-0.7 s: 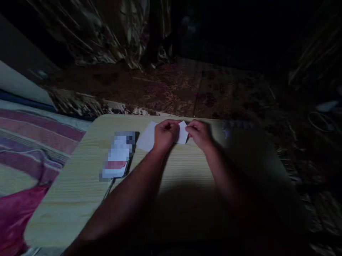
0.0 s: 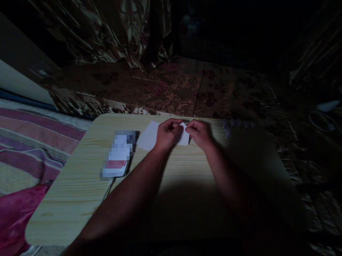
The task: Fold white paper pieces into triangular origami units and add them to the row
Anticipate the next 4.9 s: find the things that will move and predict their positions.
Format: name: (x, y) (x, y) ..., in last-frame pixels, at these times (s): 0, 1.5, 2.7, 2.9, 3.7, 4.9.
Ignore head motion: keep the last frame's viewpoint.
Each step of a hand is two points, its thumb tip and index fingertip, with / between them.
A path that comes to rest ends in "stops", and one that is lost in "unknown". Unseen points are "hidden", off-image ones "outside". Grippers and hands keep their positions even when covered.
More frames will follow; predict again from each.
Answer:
white origami paper piece: (183, 134) (184, 124) (181, 127) stops
left hand: (182, 128)/(182, 122) (180, 124)/(175, 123) (178, 125)/(176, 121) (179, 126)/(178, 121) (178, 125)/(177, 123) (179, 124)/(179, 123)
right hand: (187, 129)/(188, 130) (188, 125)/(187, 124) (184, 128)/(186, 130) (184, 127)/(184, 126) (189, 123)/(182, 121) (186, 125)/(182, 122)

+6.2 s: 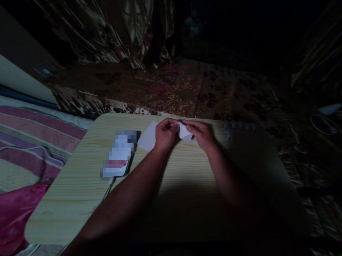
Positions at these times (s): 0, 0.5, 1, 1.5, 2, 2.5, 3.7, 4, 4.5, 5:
left hand: (179, 125)/(179, 124) (178, 122)/(176, 126) (184, 126)/(182, 126) (187, 131)/(185, 133) (187, 130)/(184, 132) (187, 132)/(185, 124) stops
right hand: (187, 126)/(183, 121) (183, 130)/(185, 125) (185, 128)/(188, 128) (188, 129)/(186, 117) (187, 128)/(188, 128) stops

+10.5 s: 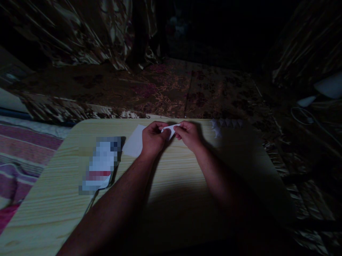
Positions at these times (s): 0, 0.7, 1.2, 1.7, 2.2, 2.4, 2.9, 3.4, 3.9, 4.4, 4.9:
right hand: (174, 127)/(177, 130) (172, 130)/(176, 133) (171, 132)/(174, 135) (170, 133)/(173, 135) (170, 134)/(171, 137) (169, 134)/(171, 138) (170, 136)/(171, 139) (169, 137)/(171, 138) (172, 132)/(173, 134) (172, 132)/(173, 134) (171, 134)/(171, 136)

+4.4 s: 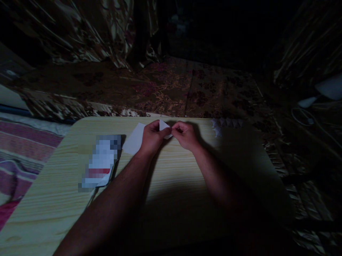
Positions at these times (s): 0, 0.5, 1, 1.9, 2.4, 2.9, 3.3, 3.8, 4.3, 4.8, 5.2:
white origami paper piece: (165, 128) (165, 132) (167, 131) (165, 130) (168, 124) (172, 127) (172, 129) (171, 131) (172, 132) (171, 129) (171, 128)
left hand: (171, 131)/(169, 128) (166, 128)/(165, 126) (168, 127)/(166, 128) (163, 125)/(161, 127) (171, 128)/(168, 125) (171, 130)/(170, 124) (169, 129)/(170, 124) (168, 129)/(169, 125) (169, 127)/(169, 127) (169, 125)/(167, 122) (170, 126)/(169, 124)
right hand: (172, 130)/(173, 132) (171, 133)/(171, 134) (172, 132)/(173, 133) (171, 133)/(171, 129) (173, 127)/(176, 129) (173, 127)/(176, 129) (173, 127)/(176, 128) (174, 127)/(172, 126) (174, 129)/(172, 128) (176, 124)/(176, 127) (173, 127)/(173, 128)

